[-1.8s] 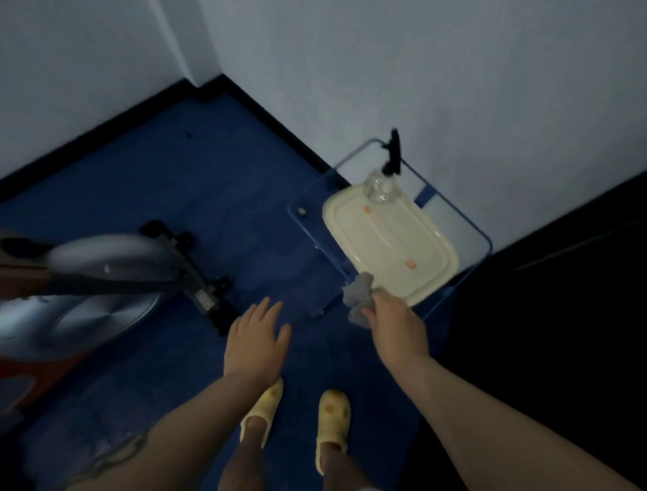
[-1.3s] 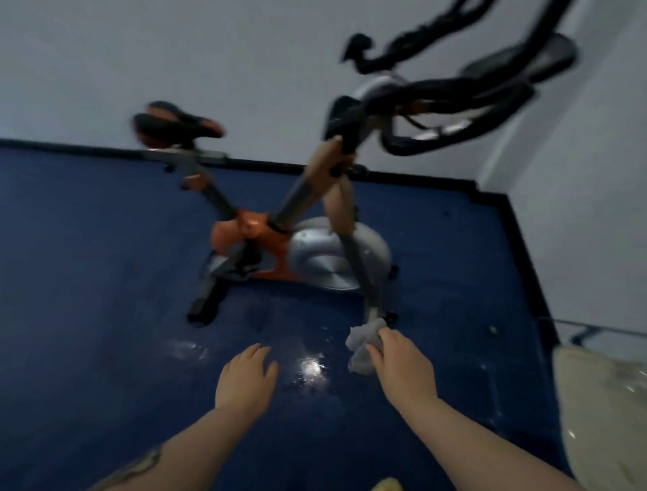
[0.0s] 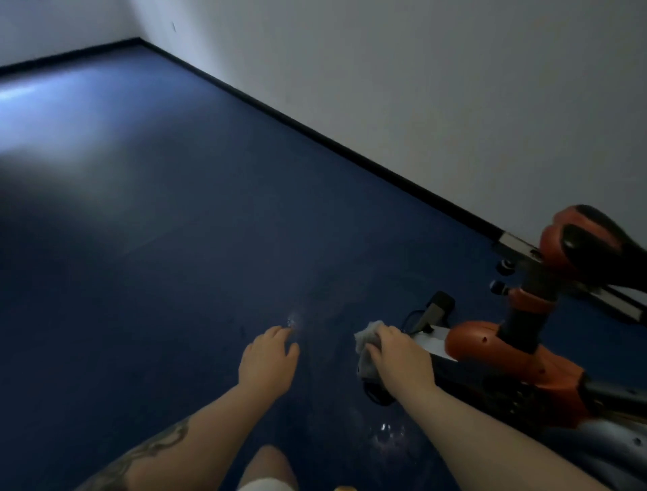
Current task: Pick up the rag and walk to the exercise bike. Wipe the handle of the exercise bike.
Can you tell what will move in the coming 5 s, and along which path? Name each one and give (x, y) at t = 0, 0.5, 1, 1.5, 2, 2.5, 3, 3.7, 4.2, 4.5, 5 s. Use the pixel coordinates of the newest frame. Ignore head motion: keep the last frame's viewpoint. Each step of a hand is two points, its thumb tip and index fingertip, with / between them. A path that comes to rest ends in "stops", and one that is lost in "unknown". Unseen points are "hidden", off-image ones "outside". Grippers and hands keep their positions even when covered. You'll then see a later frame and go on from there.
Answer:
gray cleaning rag: (368, 346) (356, 225) (444, 174) (519, 149) (615, 180) outside outside outside outside outside outside
left hand: (292, 342)/(288, 328) (312, 207)/(311, 204) (417, 156)/(417, 155) (497, 127)/(500, 129) (608, 160)/(614, 167) outside outside outside outside outside outside
right hand: (368, 341)/(373, 337) (362, 219)/(368, 225) (453, 167)/(456, 174) (530, 146)/(530, 155) (630, 180)/(627, 187) outside outside outside outside outside outside

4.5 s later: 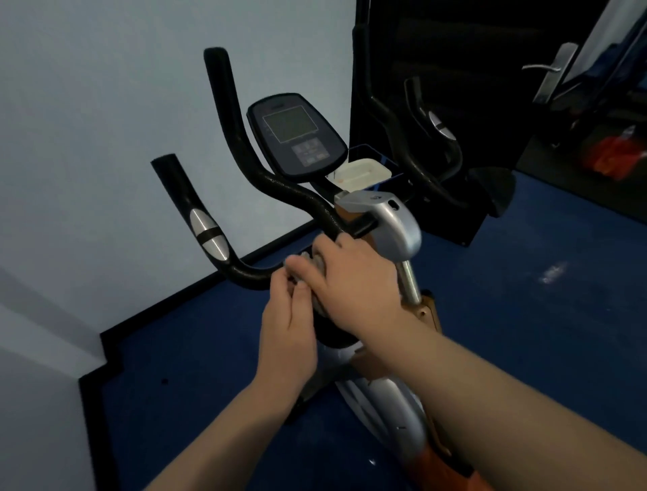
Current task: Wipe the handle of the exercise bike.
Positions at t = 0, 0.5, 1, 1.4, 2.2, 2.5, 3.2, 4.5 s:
gray cleaning rag: (314, 280) (340, 282) (331, 271) (351, 283) (329, 305) (339, 321) (361, 236) (317, 186)
left hand: (302, 280)/(316, 274) (303, 280)/(323, 277) (303, 280)/(324, 279) (304, 281)/(322, 279) (267, 284)/(310, 275) (296, 274)/(321, 268) (307, 245)/(306, 228) (234, 182)/(237, 163)
right hand: (297, 263)/(315, 248) (334, 261)/(354, 267) (312, 258)/(322, 255) (369, 249)/(352, 257) (323, 310)/(316, 309) (327, 317)/(316, 317) (340, 238)/(351, 238) (304, 186)/(298, 170)

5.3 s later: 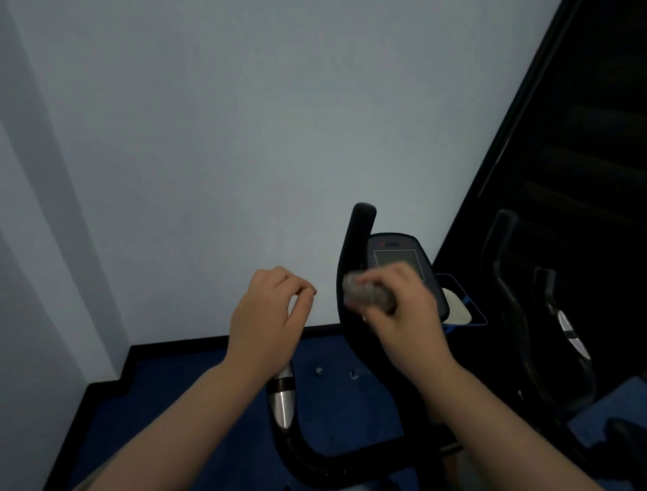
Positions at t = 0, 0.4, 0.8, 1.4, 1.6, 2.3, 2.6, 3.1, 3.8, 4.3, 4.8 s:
gray cleaning rag: (366, 294) (367, 272) (371, 266) (342, 206) (329, 265) (357, 266) (391, 351) (426, 415) (446, 401) (438, 411) (444, 404)
left hand: (307, 286)/(313, 295) (307, 290)/(315, 297) (306, 290)/(316, 298) (307, 290)/(315, 297) (306, 291)/(313, 296) (307, 290)/(314, 299) (313, 286)/(319, 292) (381, 342)/(403, 331) (409, 358)/(419, 369) (410, 361)/(417, 371) (384, 339)/(402, 335)
right hand: (356, 301)/(350, 282) (365, 277)/(361, 262) (369, 259)/(365, 241) (340, 224)/(329, 209) (334, 282)/(321, 275) (364, 280)/(355, 248) (398, 353)/(375, 333) (439, 432)/(404, 393) (446, 420)/(435, 379) (426, 410)/(418, 386) (438, 399)/(423, 392)

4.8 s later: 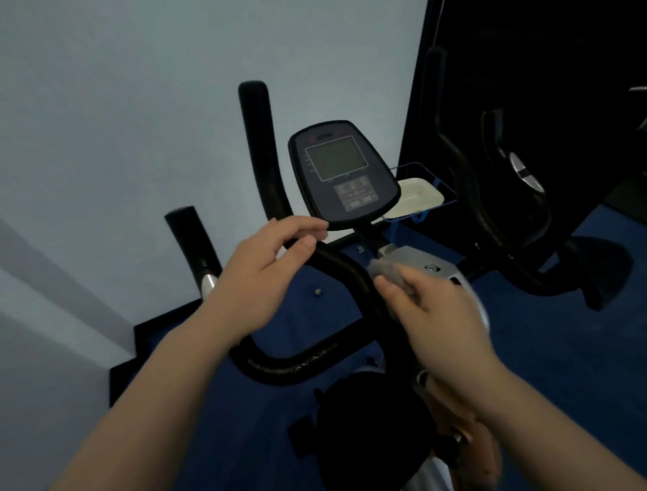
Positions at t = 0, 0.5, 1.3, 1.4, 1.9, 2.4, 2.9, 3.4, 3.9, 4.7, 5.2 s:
gray cleaning rag: (389, 276) (332, 325) (317, 361) (314, 359) (284, 369) (221, 291) (179, 237) (222, 326) (260, 348) (320, 358) (249, 338)
left hand: (310, 232)/(332, 223) (237, 256)/(257, 253) (204, 207)/(228, 202) (201, 209)/(226, 207) (203, 207)/(226, 207) (159, 207)/(198, 204) (129, 190)/(196, 186) (204, 219)/(229, 242) (194, 215)/(226, 245) (194, 210)/(230, 240) (173, 198)/(206, 202)
right hand: (380, 273)/(370, 272) (322, 363)/(317, 355) (292, 367)/(278, 347) (309, 362)/(294, 344) (266, 369)/(276, 346) (218, 272)/(221, 218) (165, 228)/(185, 204) (216, 312)/(237, 324) (269, 334)/(340, 352) (309, 327)/(378, 342) (231, 310)/(238, 325)

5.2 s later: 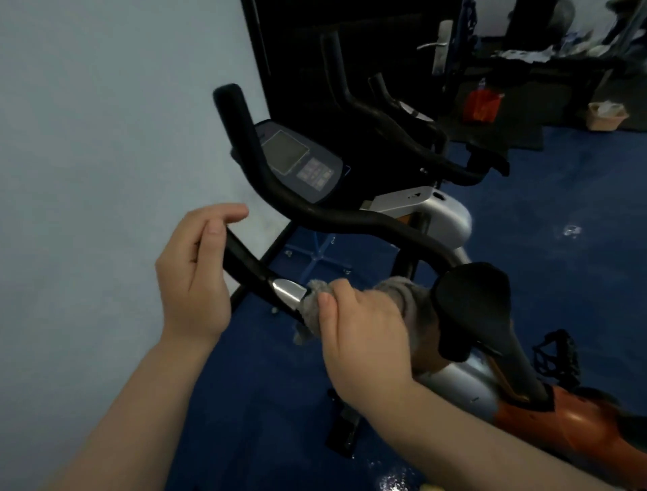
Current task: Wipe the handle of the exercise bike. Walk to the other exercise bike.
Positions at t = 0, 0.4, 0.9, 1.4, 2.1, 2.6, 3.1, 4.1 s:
gray cleaning rag: (349, 306) (338, 305) (196, 234) (277, 284) (357, 310) (350, 317) outside outside
left hand: (209, 221)/(240, 211) (204, 248)/(224, 214) (183, 245)/(184, 204) (221, 240)/(238, 205) (285, 260)/(284, 267) (289, 268)/(299, 269) (352, 404)/(333, 341) outside
right hand: (322, 290)/(324, 308) (243, 276)/(236, 246) (194, 220)/(191, 242) (286, 294)/(287, 268) (359, 302)/(350, 319) (335, 326)/(332, 295) (432, 490)/(425, 464) outside

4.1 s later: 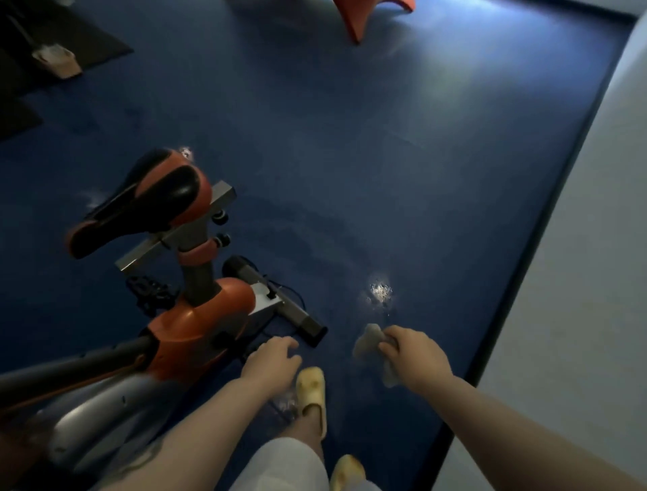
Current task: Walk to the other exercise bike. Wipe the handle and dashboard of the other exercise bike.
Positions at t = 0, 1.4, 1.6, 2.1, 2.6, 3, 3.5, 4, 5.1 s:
gray cleaning rag: (373, 349) (328, 131) (296, 115) (222, 79) (160, 99) (88, 108) outside outside outside
left hand: (299, 355)/(298, 342) (305, 149)/(300, 153) (276, 133)/(271, 139) (216, 102)/(213, 110) (170, 129)/(171, 138) (101, 137)/(100, 148) (31, 157)/(36, 168) outside outside
right hand: (382, 340)/(384, 347) (328, 122)/(330, 127) (296, 107)/(295, 112) (218, 72)/(220, 76) (150, 93)/(153, 97) (77, 104)/(82, 108) outside outside outside

